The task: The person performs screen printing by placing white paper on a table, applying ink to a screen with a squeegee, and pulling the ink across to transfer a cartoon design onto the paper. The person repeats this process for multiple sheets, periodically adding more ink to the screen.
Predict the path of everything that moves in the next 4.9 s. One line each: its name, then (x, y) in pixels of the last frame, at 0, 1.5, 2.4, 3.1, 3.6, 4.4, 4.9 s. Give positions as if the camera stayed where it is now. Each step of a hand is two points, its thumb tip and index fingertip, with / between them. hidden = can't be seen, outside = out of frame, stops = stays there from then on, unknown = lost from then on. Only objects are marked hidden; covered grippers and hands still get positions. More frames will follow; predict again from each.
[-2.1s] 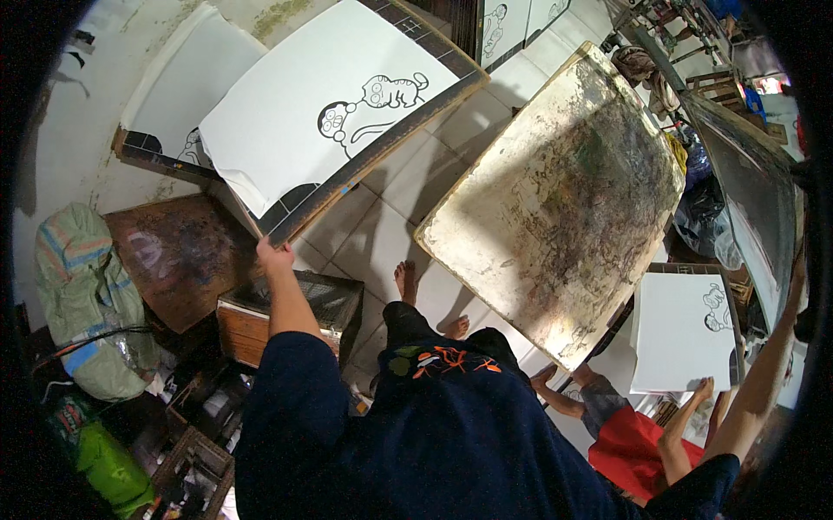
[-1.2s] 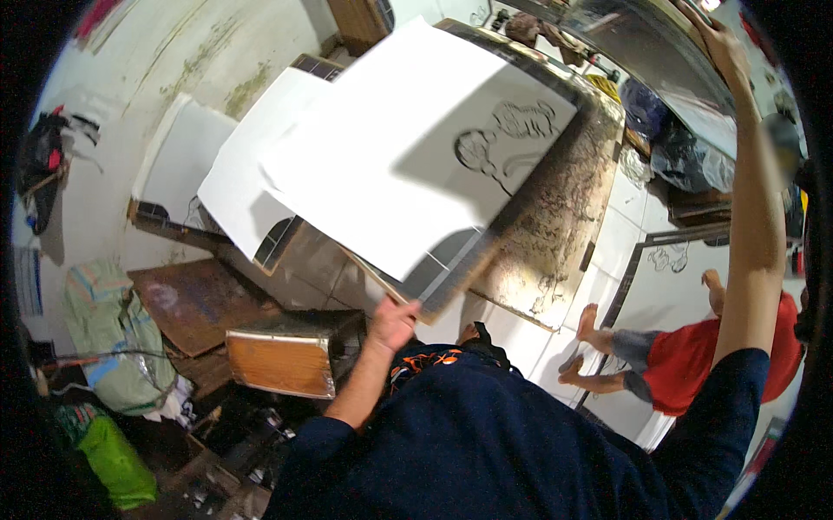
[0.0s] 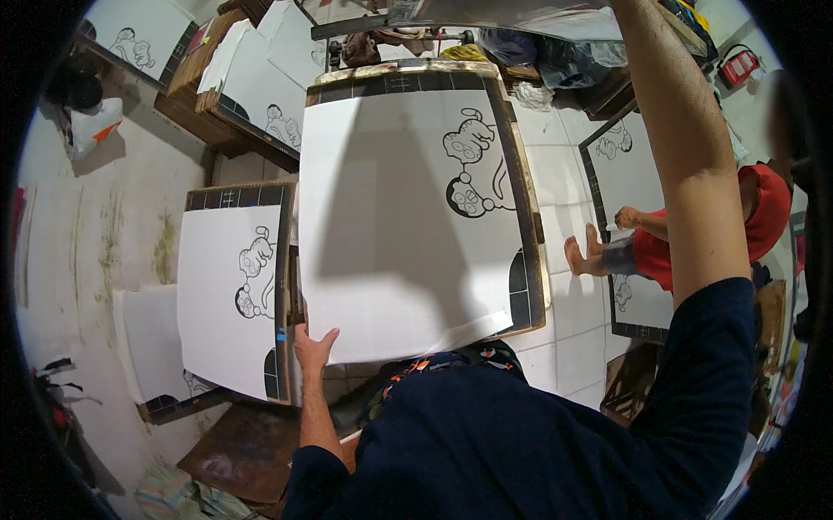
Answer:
board with white cartoon-printed sheet: (414, 214) (383, 206) stops
hinged wooden printing screen: (508, 13) (488, 171) stops
ink-stained squeegee: hidden (478, 194) (454, 158) (477, 187) (466, 104) (478, 197) (484, 202)
left hand: (335, 331)/(308, 326) (437, 267)/(399, 234) (434, 270)/(399, 234) (430, 271)/(396, 234) (427, 277)/(393, 241) (432, 262)/(398, 228) (436, 263)/(403, 228)
right hand: outside (486, 204)/(482, 188) (465, 164)/(448, 152) (481, 193)/(472, 182) (466, 111)/(463, 95) (479, 201)/(481, 186) (485, 213)/(483, 193)

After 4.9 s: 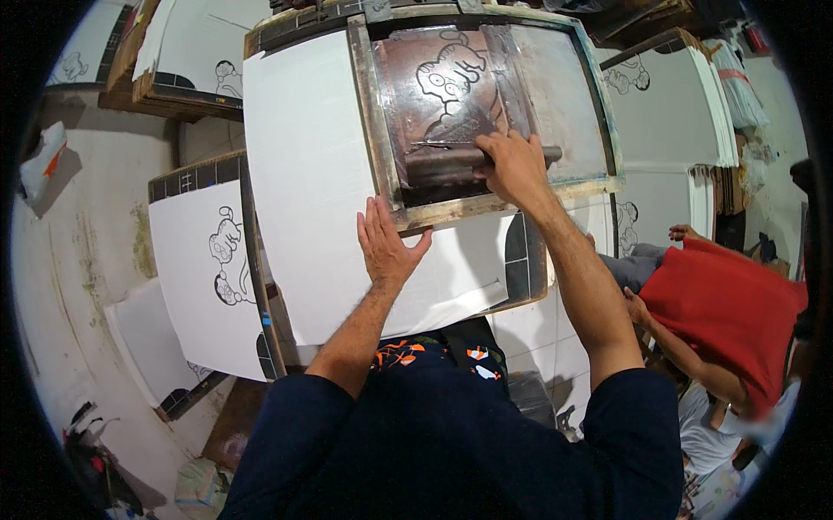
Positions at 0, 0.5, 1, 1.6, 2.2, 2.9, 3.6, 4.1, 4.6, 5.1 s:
board with white cartoon-printed sheet and blue tape: (208, 266) (208, 266) (208, 266) (208, 266) (208, 266) (208, 266) (208, 266) (208, 266) (208, 266) (225, 276)
hinged wooden printing screen: (484, 114) (484, 114) (484, 114) (484, 114) (484, 114) (488, 110) (483, 112) (485, 106) (500, 43) outside
ink-stained squeegee: (482, 159) (460, 84) (455, 75) (456, 88) (480, 182) (468, 118) (455, 44) (479, 139) (532, 86) hidden
left hand: (426, 232)/(380, 197) (425, 238)/(380, 203) (424, 243)/(380, 207) (421, 237)/(378, 203) (418, 226)/(372, 192) (416, 233)/(372, 199) (419, 241)/(374, 205) (417, 237)/(375, 205) (458, 158)/(347, 102) (279, 354)/(286, 356)
right hand: (483, 172)/(480, 147) (464, 93)/(459, 77) (465, 79)/(454, 66) (463, 91)/(458, 78) (486, 187)/(476, 173) (473, 124)/(467, 101) (458, 48)/(452, 32) (494, 153)/(482, 133) (563, 100)/(579, 72) (631, 164)/(651, 146)

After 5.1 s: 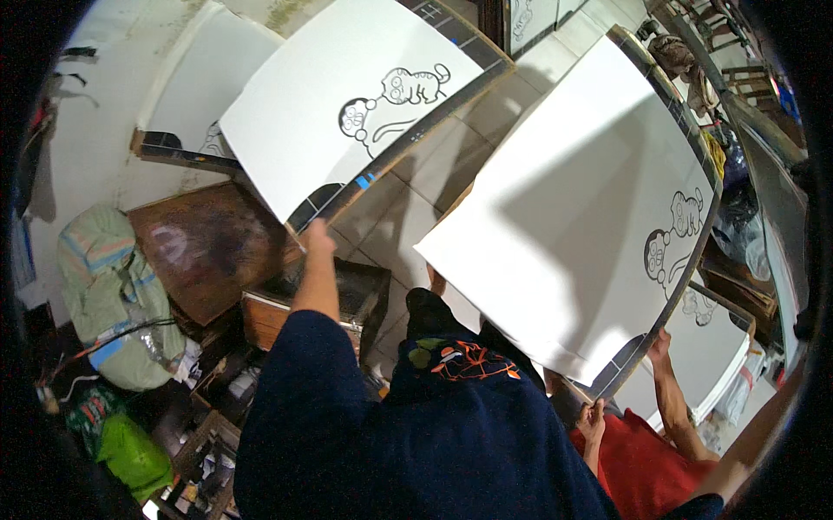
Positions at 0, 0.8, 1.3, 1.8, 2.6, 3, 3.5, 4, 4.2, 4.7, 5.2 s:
board with white cartoon-printed sheet and blue tape: (351, 104) (352, 103) (410, 144) (561, 230) (569, 216) (563, 209) (571, 221) (570, 206) stops
hinged wooden printing screen: (768, 208) (779, 218) (781, 249) (782, 284) (777, 291) (773, 288) (758, 264) (653, 270) (649, 261) (642, 255) (642, 255)
ink-stained squeegee: hidden hidden hidden hidden hidden hidden hidden (620, 299) (616, 282) (680, 194) (605, 293)
left hand: (317, 214)/(314, 220) (271, 232)/(269, 214) (340, 327)/(324, 292) (486, 343)/(484, 332) (444, 219)/(420, 192) (441, 210)/(414, 180) (499, 201)/(470, 154) (558, 233)/(558, 244) (557, 271)/(545, 225) (541, 282)/(555, 235) (546, 274)/(561, 229)
right hand: (697, 361)/(710, 362) (760, 335)/(765, 338) unknown

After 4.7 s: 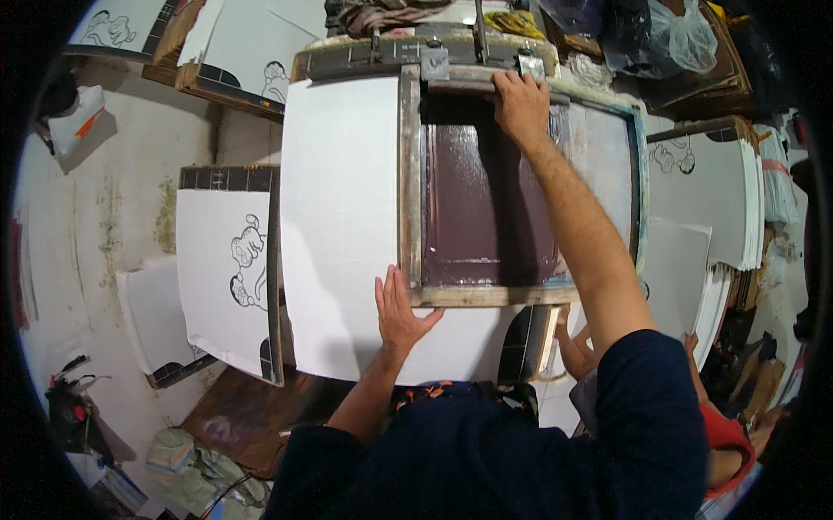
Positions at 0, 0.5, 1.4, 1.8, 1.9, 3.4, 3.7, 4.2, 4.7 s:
board with white cartoon-printed sheet: (229, 273) (229, 273) (229, 273) (229, 273) (229, 273) (229, 273) (247, 268) (238, 294) (249, 331)
hinged wooden printing screen: (521, 188) (521, 188) (525, 189) (519, 189) (518, 186) (620, 23) (650, 5) (622, 19) (628, 49)
ink-stained squeegee: (497, 91) (498, 273) (503, 232) (494, 76) (499, 110) hidden hidden hidden outside
left hand: (440, 306)/(397, 269) (438, 297)/(399, 260) (433, 298)/(395, 260) (431, 305)/(393, 265) (431, 307)/(394, 266) (262, 316)/(268, 317) (285, 365)/(290, 368) (261, 381)/(262, 371) (298, 438)/(293, 422)
right hand: (495, 95)/(497, 82) (503, 278)/(499, 264) (507, 239)/(506, 220) (496, 86)/(498, 65) (507, 123)/(500, 104) unknown

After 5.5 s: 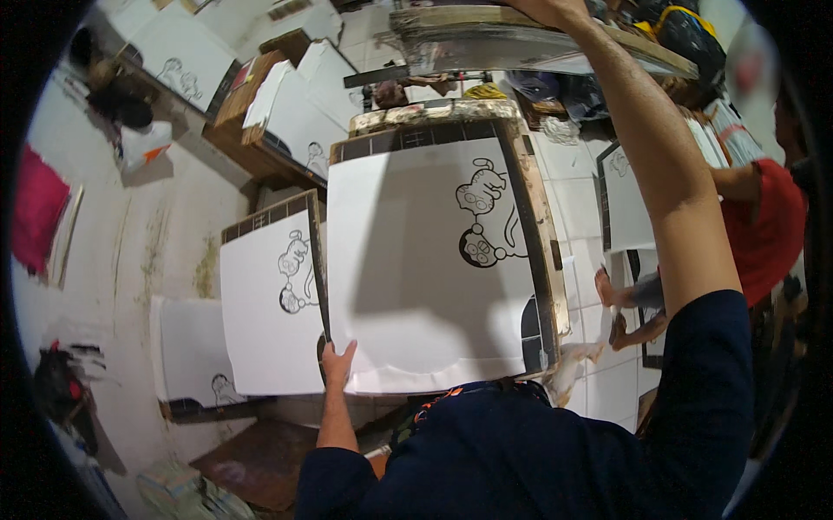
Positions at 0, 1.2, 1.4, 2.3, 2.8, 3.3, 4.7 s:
board with white cartoon-printed sheet: (436, 260) (437, 241) (438, 238) (416, 240) stops
hinged wooden printing screen: (521, 45) (507, 46) (510, 53) (510, 193) stops
ink-stained squeegee: hidden hidden hidden (497, 191) (481, 149) (503, 253) (489, 163)
left hand: (355, 342)/(342, 340) (356, 314)/(329, 314) (384, 263)/(354, 246) (465, 296)/(427, 259) (463, 301)/(428, 263) (458, 291)/(428, 253) (453, 292)/(424, 257)
right hand: outside outside outside/(519, 0) (499, 197)/(495, 184) (484, 160)/(480, 143) (509, 266)/(505, 248) (496, 168)/(486, 157)

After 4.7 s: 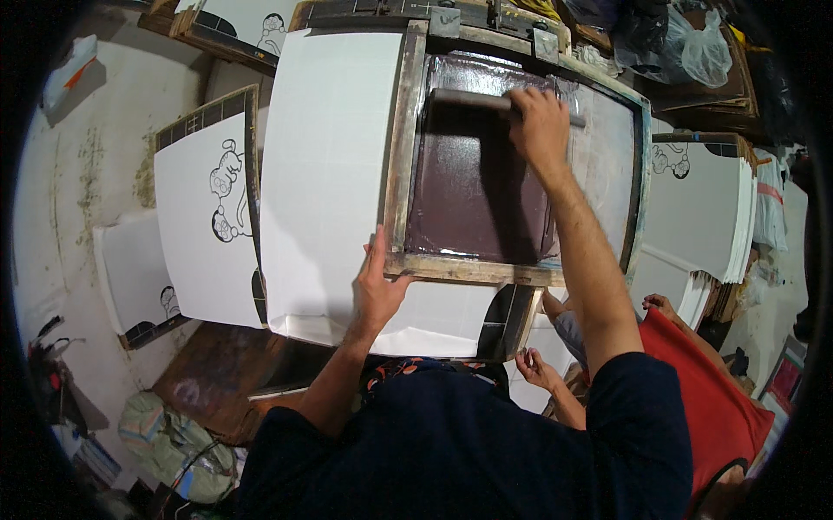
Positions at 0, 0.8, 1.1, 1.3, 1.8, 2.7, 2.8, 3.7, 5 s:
board with white cartoon-printed sheet: (211, 221) (211, 221) (211, 221) (211, 221) (220, 225) (371, 211) (392, 205) (401, 194) (370, 200)
hinged wooden printing screen: (521, 162) (527, 172) (597, 87) (634, 16) (650, 11) (642, 19) (652, 34) (682, 62) (516, 175)
ink-stained squeegee: (508, 107) (492, 265) (640, 130) (736, 28) hidden hidden hidden hidden (478, 220)
left hand: (409, 271)/(378, 225) (416, 262)/(378, 211) (398, 219)/(316, 118) (256, 218)/(239, 207) (255, 306)/(260, 296) (401, 363)/(402, 350) (339, 322)/(327, 310) (298, 283)/(271, 274) (415, 272)/(375, 230)
right hand: (516, 117)/(507, 98) (488, 280)/(495, 258) (658, 157)/(707, 142) unknown

